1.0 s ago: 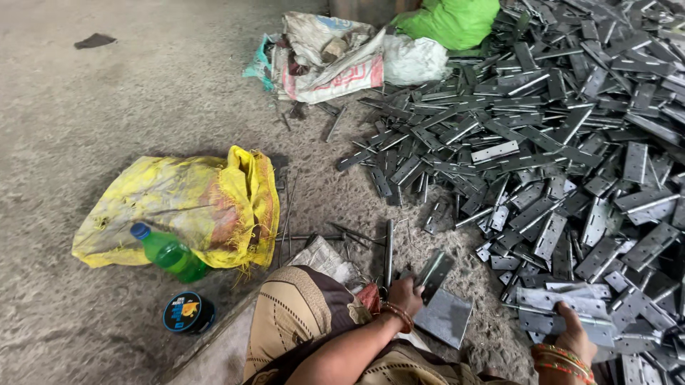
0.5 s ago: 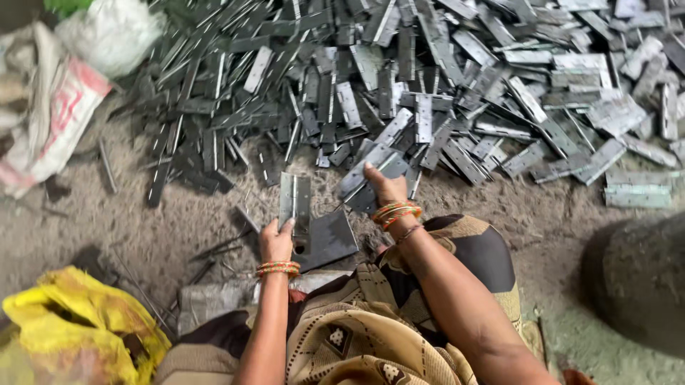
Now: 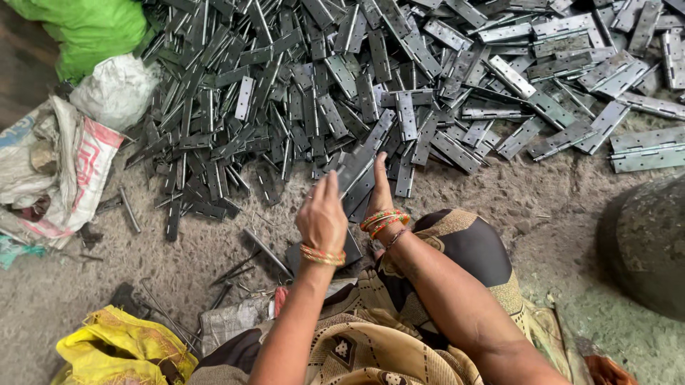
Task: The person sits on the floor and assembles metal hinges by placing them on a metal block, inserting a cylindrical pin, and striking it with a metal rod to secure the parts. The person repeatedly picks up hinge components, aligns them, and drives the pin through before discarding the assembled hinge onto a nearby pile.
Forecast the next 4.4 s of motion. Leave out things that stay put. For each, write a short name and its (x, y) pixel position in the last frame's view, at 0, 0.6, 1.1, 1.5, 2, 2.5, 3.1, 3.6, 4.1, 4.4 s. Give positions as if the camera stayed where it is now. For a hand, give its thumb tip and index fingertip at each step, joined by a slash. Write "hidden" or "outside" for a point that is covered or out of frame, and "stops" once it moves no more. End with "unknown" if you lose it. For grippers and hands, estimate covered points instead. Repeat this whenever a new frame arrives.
stack of metal hinges: (360, 184) (333, 195) (323, 232) (325, 223) (329, 227) (330, 220) (322, 226) (322, 230) (312, 237) (308, 232)
thick metal rod: (269, 255) (269, 255) (269, 255) (269, 255) (269, 255) (255, 238) (245, 246) (292, 220) outside (74, 358)
left hand: (339, 190)/(331, 169) (335, 221)/(313, 201) (319, 239)/(303, 223) (325, 242)/(305, 219) (327, 242)/(309, 221) (277, 253)/(268, 248) (258, 256)/(265, 256) (291, 256)/(287, 256) (103, 301)/(86, 298) (105, 325)/(115, 304)
right hand: (385, 159)/(362, 159) (324, 200)/(331, 201) (317, 242)/(318, 220) (319, 238)/(323, 217) (321, 244)/(323, 217) (323, 236)/(327, 221) (316, 242)/(315, 225) (316, 243)/(314, 225) (311, 247)/(307, 228) (307, 245)/(304, 228)

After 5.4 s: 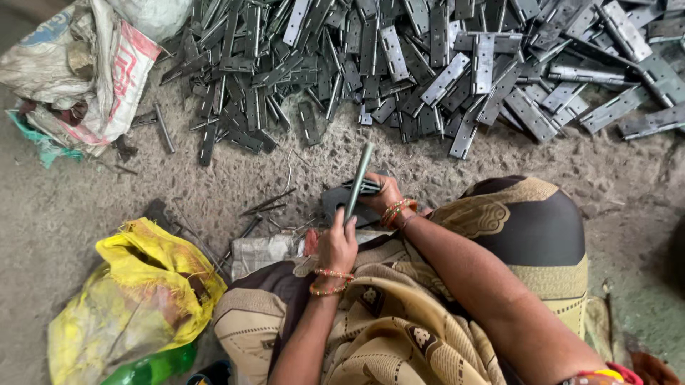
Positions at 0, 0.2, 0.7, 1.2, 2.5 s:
thick metal rod: (359, 183) (340, 185) (108, 292) (261, 159) (355, 186)
left hand: (348, 219)/(343, 213) (335, 217)/(332, 213) (206, 255)/(201, 223) (276, 199)/(286, 206) (345, 218)/(339, 213)

